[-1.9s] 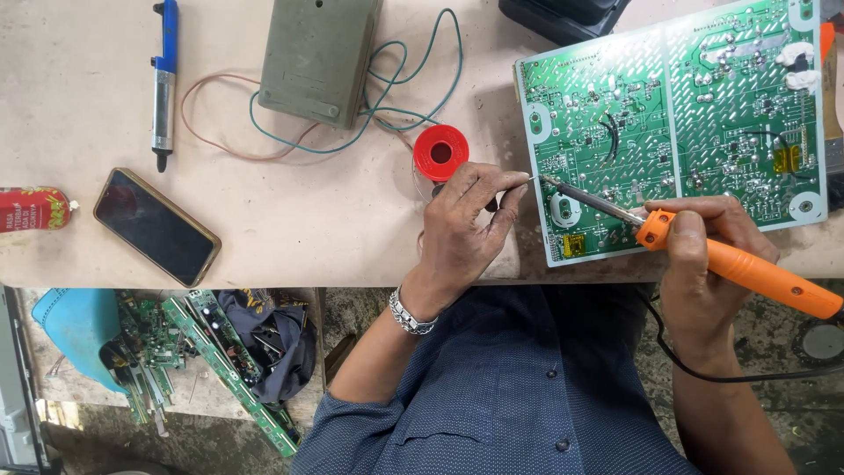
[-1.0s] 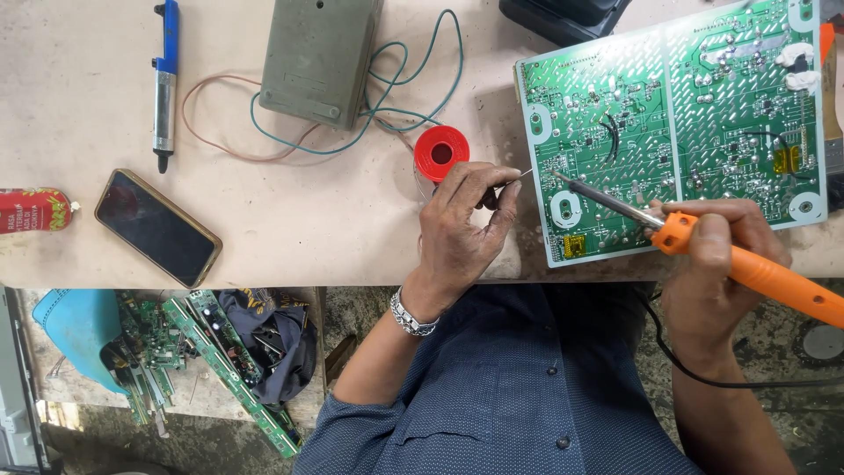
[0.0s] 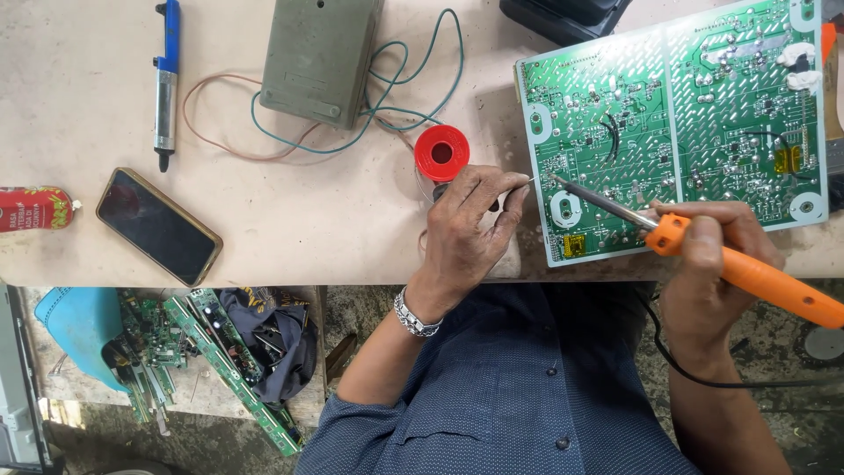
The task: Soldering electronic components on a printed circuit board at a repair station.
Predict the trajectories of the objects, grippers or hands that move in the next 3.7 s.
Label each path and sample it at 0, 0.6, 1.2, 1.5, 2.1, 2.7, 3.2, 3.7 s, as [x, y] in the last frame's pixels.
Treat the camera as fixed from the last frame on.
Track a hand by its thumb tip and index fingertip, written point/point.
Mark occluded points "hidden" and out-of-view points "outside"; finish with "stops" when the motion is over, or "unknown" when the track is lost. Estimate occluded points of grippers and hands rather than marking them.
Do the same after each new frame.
orange soldering iron: [703, 249] [703, 246] [701, 246] [701, 246] [707, 247] [701, 245] [720, 244] [700, 243]
left hand: [520, 187]/[524, 177] [534, 185]/[538, 171] [537, 186]/[541, 171] [526, 179]/[533, 166] [531, 192]/[535, 176] [534, 192]/[537, 176] [524, 190]/[530, 177] [525, 192]/[530, 180]
right hand: [700, 223]/[677, 216] [703, 222]/[678, 215] [699, 216]/[677, 214] [700, 215]/[678, 213] [706, 217]/[681, 215] [699, 214]/[675, 215] [718, 213]/[693, 213] [695, 214]/[670, 214]

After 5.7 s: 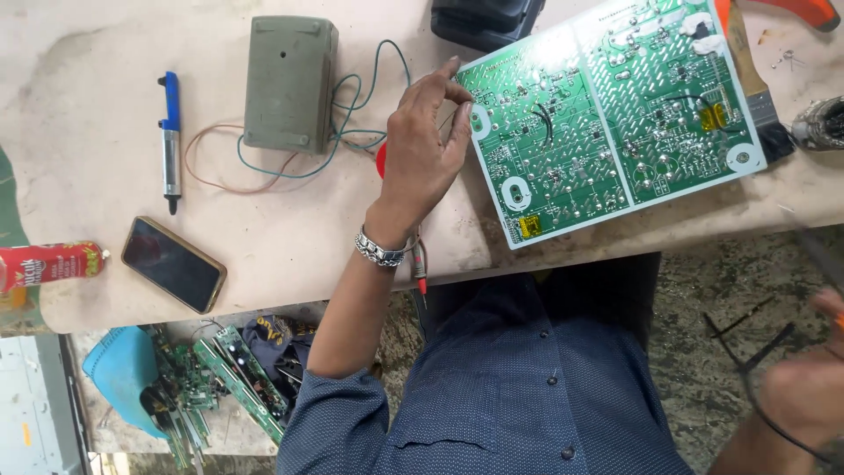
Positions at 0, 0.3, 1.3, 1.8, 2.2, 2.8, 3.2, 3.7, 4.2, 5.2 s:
orange soldering iron: [828, 297] [719, 252] [735, 251] [679, 261] [673, 272] [665, 277] [664, 279] [663, 279] [659, 278] [646, 289]
large green circuit board: [605, 120] [611, 126] [609, 137] stops
thin solder wire strand: hidden hidden [394, 153] [428, 213] [413, 214] [420, 203] stops
left hand: [466, 110]/[466, 101] [457, 146]/[459, 132] unknown
right hand: outside/[840, 288] [721, 228]/[703, 212] [735, 248]/[735, 217] [667, 243]/[652, 222] [656, 246]/[650, 229] [658, 250]/[646, 238] [655, 250]/[644, 241] [654, 252]/[644, 241] [650, 251]/[641, 240] [636, 263]/[635, 250]

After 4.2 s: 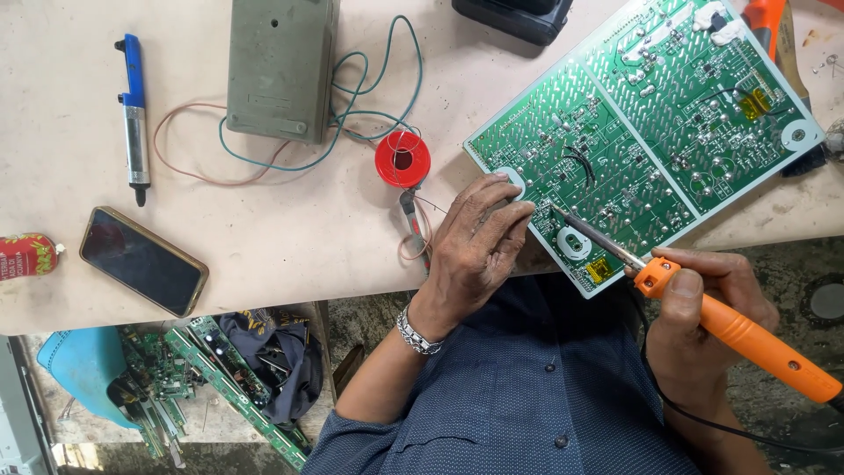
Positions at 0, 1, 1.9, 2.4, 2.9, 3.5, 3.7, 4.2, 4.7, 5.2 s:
orange soldering iron: [692, 301] [677, 311] [666, 316] [642, 330] [635, 332] [631, 336] [632, 336] [630, 334] [630, 334] [720, 319]
right hand: [688, 273]/[671, 256] [671, 285]/[663, 267] [656, 292]/[657, 270] [634, 302]/[638, 280] [630, 304]/[638, 288] [628, 303]/[635, 289] [627, 303]/[635, 289] [626, 302]/[634, 289] [625, 304]/[635, 287] [726, 302]/[722, 279]

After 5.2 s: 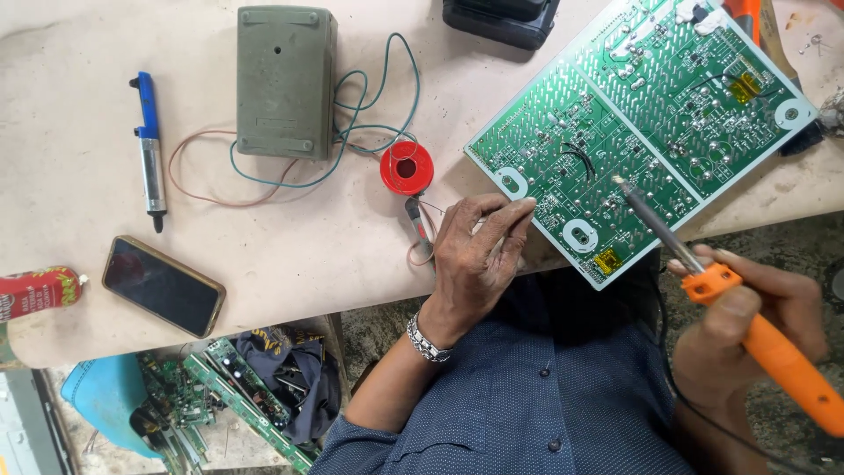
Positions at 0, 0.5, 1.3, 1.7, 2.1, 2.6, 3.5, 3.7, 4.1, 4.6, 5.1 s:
orange soldering iron: [732, 303] [711, 229] [707, 222] [707, 224] [707, 224] [705, 222] [707, 161] [690, 127] [670, 123] [667, 125] [658, 112]
thin solder wire strand: [437, 208] [444, 215] [445, 216] [446, 217] [448, 217] [413, 218] [443, 214] stops
right hand: [736, 285]/[730, 263] [699, 212]/[678, 207] [684, 202]/[668, 198] [680, 206]/[665, 197] [679, 208]/[666, 197] [678, 205]/[664, 197] [715, 170]/[680, 143] [707, 139]/[654, 115] [687, 139]/[635, 118] [693, 129]/[636, 115] [667, 121]/[629, 99]

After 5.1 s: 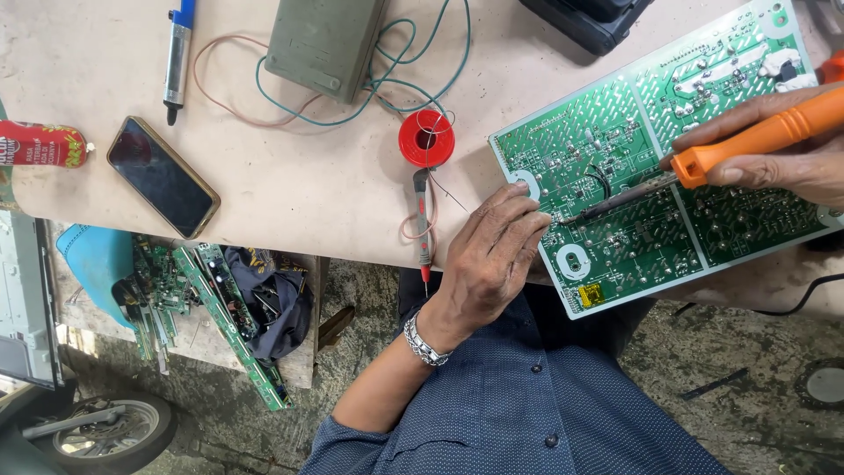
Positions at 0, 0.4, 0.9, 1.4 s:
left hand: [544, 229]/[545, 215] [543, 228]/[546, 215] [545, 228]/[548, 215] [524, 222]/[527, 210]
right hand: [711, 175]/[682, 138] [697, 155]/[680, 129] stops

